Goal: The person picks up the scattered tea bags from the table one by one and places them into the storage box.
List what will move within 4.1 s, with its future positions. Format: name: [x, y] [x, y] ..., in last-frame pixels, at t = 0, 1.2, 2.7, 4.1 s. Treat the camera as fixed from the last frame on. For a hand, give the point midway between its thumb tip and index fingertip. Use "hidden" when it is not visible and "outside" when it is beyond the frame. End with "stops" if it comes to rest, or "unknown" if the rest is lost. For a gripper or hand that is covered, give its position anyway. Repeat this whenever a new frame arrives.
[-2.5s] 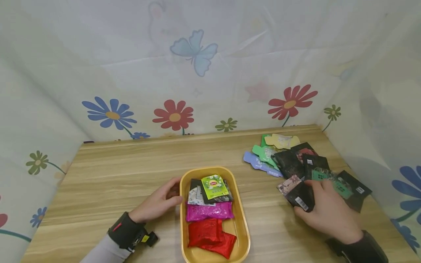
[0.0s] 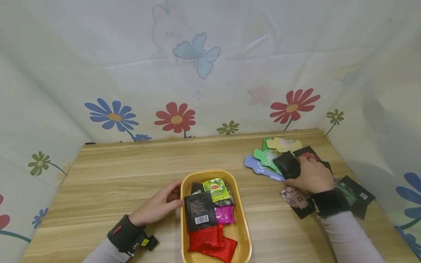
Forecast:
black tea bag with barcode: [287, 164] [261, 167] [215, 189] [215, 189]
right hand: [292, 169] [255, 163] [233, 182] [280, 161]

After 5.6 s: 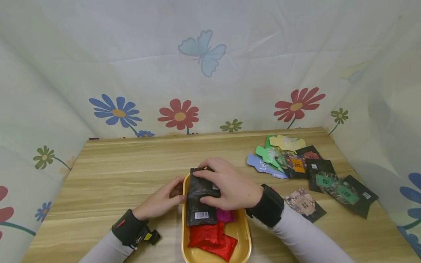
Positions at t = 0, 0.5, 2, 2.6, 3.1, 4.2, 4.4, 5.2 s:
black tea bag with barcode: [204, 183] [203, 201] stops
black tea bag with pink pattern: [305, 205] [305, 205] [299, 199] [277, 185] [236, 186] [212, 188] stops
black tea bag with green label: [346, 194] [346, 194] [346, 194] [346, 194] [346, 194] [346, 194] [346, 194] [335, 190]
right hand: [200, 186] [223, 177] [295, 196] [275, 180] [232, 182] [265, 166] [294, 169] [335, 186]

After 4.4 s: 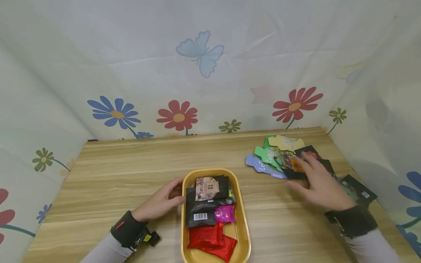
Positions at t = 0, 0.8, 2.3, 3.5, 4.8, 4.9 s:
black tea bag with green label: [350, 192] [334, 189] [248, 178] [204, 189] stops
black tea bag with barcode: [362, 191] [362, 191] [362, 191] [362, 191] [336, 195] [335, 195]
right hand: [293, 169] [334, 185] [244, 177] [211, 180] [328, 192] [327, 192]

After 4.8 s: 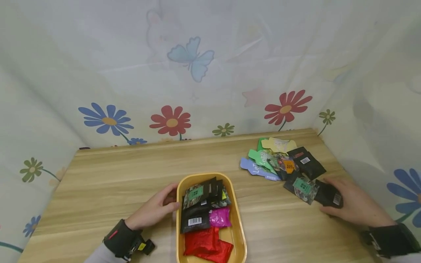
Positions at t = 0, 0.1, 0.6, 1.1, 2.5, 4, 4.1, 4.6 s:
black tea bag with green label: [301, 188] [301, 188] [299, 188] [263, 189] stops
black tea bag with barcode: [328, 194] [327, 194] [325, 194] [286, 183] [194, 214] stops
black tea bag with barcode: [340, 207] [340, 207] [340, 207] [340, 207] [340, 207] [323, 200] [321, 198] [286, 193]
right hand: [321, 192] [320, 192] [314, 190] [279, 182] [264, 189] [324, 197] [321, 196] [282, 190]

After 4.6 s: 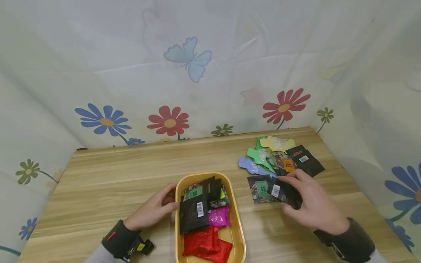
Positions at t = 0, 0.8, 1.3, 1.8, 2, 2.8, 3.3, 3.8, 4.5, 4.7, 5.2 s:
black tea bag with barcode: [285, 192] [206, 205] [201, 187] stops
black tea bag with barcode: [306, 160] [306, 160] [306, 160] [306, 160] [305, 160] [303, 160] [305, 158] [268, 160] [218, 235] [214, 242] [214, 242]
right hand: [281, 189] [205, 204] [199, 195] [256, 160] [277, 155] [303, 162] [305, 158] [266, 162] [215, 239] [220, 230] [259, 163]

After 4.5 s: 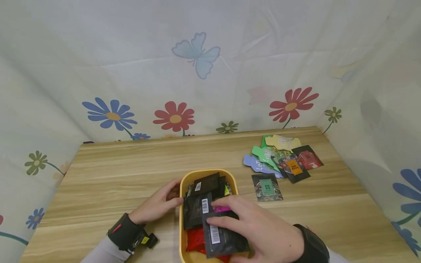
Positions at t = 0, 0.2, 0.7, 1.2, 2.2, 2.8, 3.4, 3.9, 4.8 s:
black tea bag with orange label: [293, 167] [293, 167] [293, 167] [293, 167] [281, 165] [232, 226] [222, 242] stops
right hand: [221, 238] [226, 230] [265, 163] [289, 161] [277, 162] [226, 222] [219, 234] [252, 175] [279, 162]

